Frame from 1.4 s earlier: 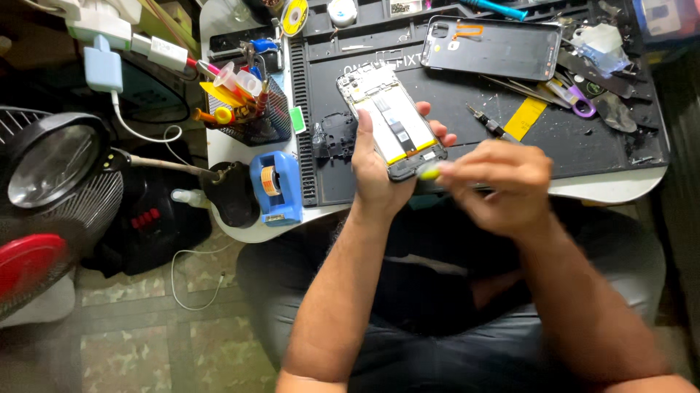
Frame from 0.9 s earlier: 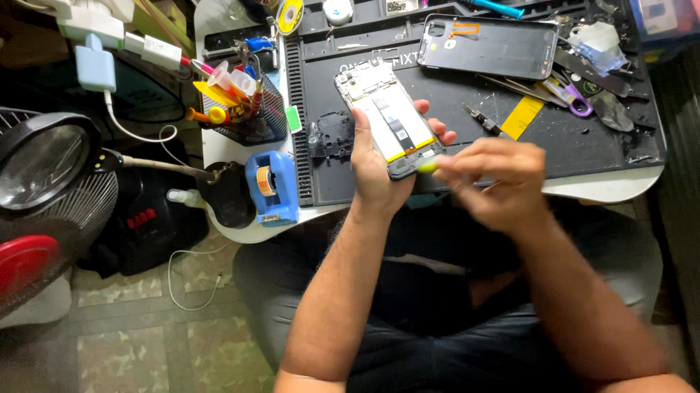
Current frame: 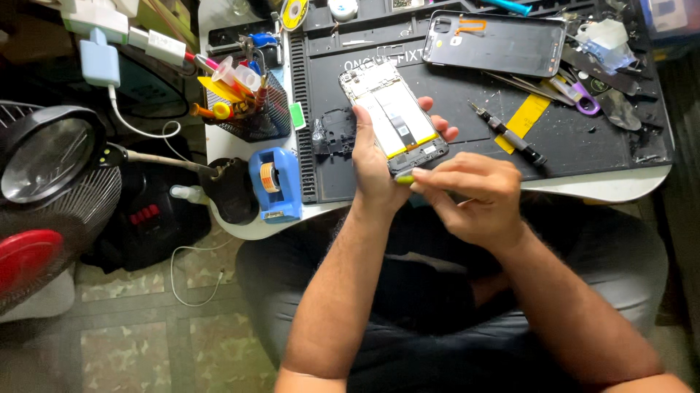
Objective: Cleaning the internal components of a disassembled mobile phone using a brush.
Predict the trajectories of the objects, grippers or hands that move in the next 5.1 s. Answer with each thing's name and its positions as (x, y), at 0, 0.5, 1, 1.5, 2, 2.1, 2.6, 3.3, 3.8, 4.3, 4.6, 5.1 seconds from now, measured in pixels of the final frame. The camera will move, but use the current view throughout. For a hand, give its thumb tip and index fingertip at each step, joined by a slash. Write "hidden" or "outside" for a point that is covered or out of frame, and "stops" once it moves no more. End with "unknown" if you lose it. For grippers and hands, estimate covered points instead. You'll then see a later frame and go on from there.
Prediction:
disassembled mobile phone: (393, 118) (455, 134) (455, 95) (421, 116) (445, 132) (445, 135) (434, 124) (442, 133) (445, 132) (440, 131) stops
yellow-handled brush: (406, 178) (556, 110) (551, 123) (472, 145) (457, 177) (477, 125) (508, 129) (531, 126) (533, 126) (530, 126) stops
left hand: (351, 108)/(428, 99) (383, 108)/(471, 104) (395, 122)/(417, 115) (426, 135)/(408, 78) (444, 155)/(434, 87) (446, 156)/(432, 90) (445, 149)/(411, 84) (466, 151)/(437, 95) (468, 153)/(439, 93) (463, 148)/(434, 94) stops
right hand: (414, 178)/(414, 186) (523, 115)/(538, 69) (500, 130)/(532, 78) (484, 160)/(470, 130) (465, 174)/(460, 164) (488, 128)/(491, 114) (466, 148)/(466, 132) (471, 143)/(470, 145) (472, 144)/(471, 144) (469, 145)/(467, 143) (468, 152)/(467, 149) (469, 153)/(468, 150)

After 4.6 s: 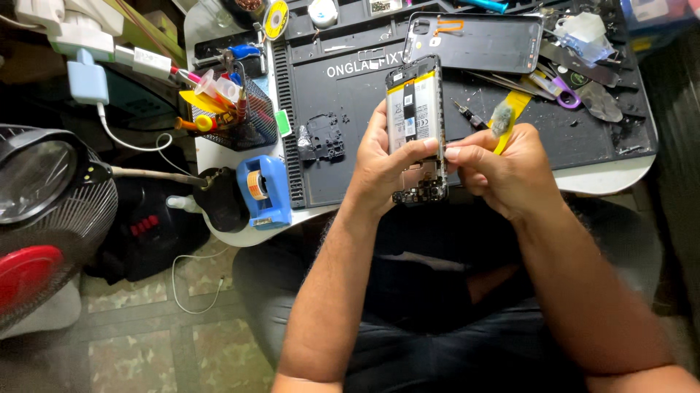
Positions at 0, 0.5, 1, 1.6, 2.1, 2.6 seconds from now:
yellow-handled brush: (503, 127) (504, 126) (497, 134) (498, 131) (498, 130) (487, 123)

